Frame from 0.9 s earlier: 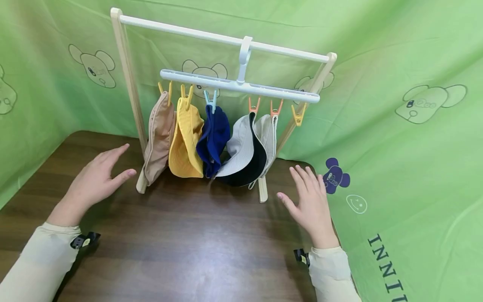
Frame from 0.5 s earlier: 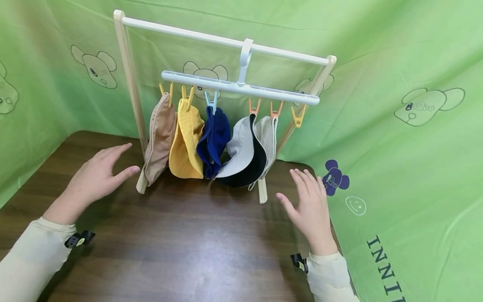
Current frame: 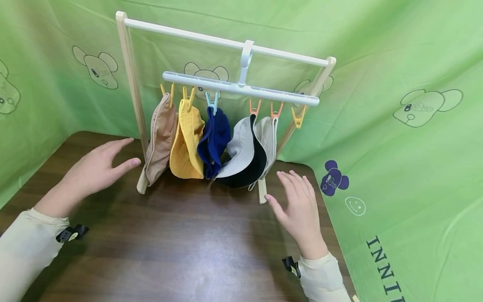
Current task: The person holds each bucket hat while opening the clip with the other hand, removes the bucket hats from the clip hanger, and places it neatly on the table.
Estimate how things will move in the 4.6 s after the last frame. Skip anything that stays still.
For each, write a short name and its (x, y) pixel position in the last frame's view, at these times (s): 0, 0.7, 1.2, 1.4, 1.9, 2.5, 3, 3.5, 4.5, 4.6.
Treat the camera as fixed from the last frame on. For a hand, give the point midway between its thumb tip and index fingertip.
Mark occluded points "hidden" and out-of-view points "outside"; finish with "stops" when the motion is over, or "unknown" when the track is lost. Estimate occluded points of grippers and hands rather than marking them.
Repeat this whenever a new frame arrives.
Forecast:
left hand: (149, 150) (159, 128) (169, 113) (173, 107) (176, 96) (180, 92) (181, 88) (186, 91) (188, 87) (188, 87)
right hand: (285, 184) (259, 186) (243, 183) (238, 182) (227, 181) (211, 181) (203, 182) (192, 183) (167, 181) (167, 179)

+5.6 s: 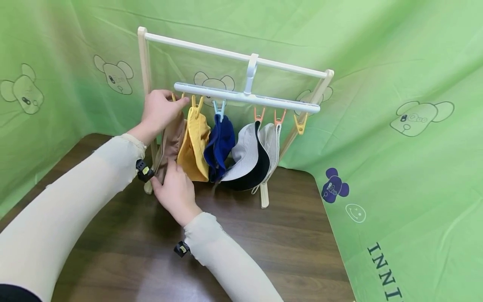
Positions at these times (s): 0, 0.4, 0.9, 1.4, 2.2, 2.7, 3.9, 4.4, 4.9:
beige bucket hat with straw crown: (171, 145) (171, 146) (172, 147) (173, 150) (173, 153) (174, 153) (176, 159) (177, 161) (179, 164)
right hand: (173, 167) (170, 168) (175, 165) (183, 167) (188, 170) (191, 171) (202, 175) (206, 178) (211, 177)

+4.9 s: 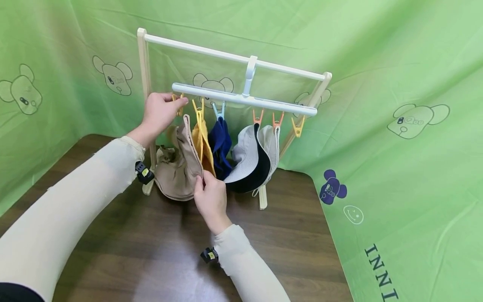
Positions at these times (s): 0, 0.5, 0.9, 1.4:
right hand: (211, 178) (216, 180) (219, 179) (221, 175)

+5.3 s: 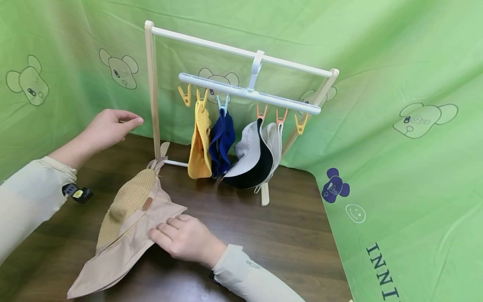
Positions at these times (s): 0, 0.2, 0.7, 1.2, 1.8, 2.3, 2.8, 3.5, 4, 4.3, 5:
beige bucket hat with straw crown: (132, 226) (126, 229) (122, 227) (128, 218) (145, 201) (146, 200) (146, 201) (146, 201) stops
left hand: (156, 119) (158, 120) (162, 123) (161, 125) (163, 126) (171, 125) (176, 124) (180, 125) (183, 125) (184, 125) (193, 125)
right hand: (167, 232) (159, 238) (150, 247) (169, 235) (180, 219) (181, 221) (185, 224) (183, 223) (185, 215) (188, 207) (199, 193)

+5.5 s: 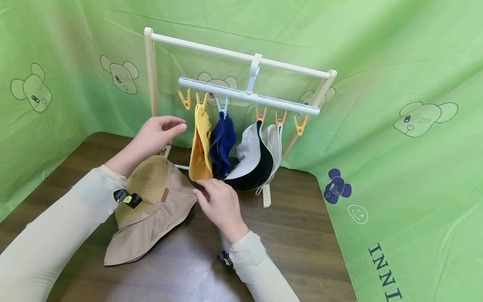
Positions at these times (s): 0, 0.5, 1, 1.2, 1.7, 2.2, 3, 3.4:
left hand: (199, 124) (204, 120) (208, 112) (209, 109) (213, 102) (216, 99) (219, 99) (219, 100)
right hand: (209, 186) (217, 175) (217, 171) (218, 171) (217, 170) (216, 170) (211, 169) (207, 167)

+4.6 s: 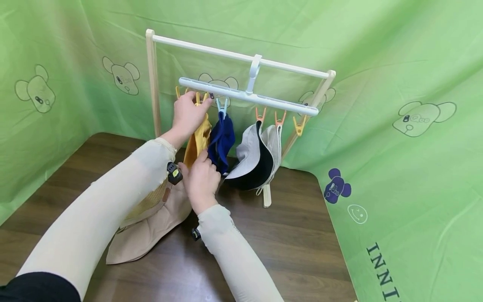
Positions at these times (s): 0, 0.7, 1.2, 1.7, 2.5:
right hand: (206, 156) (216, 162) (220, 165) (222, 164) (227, 163)

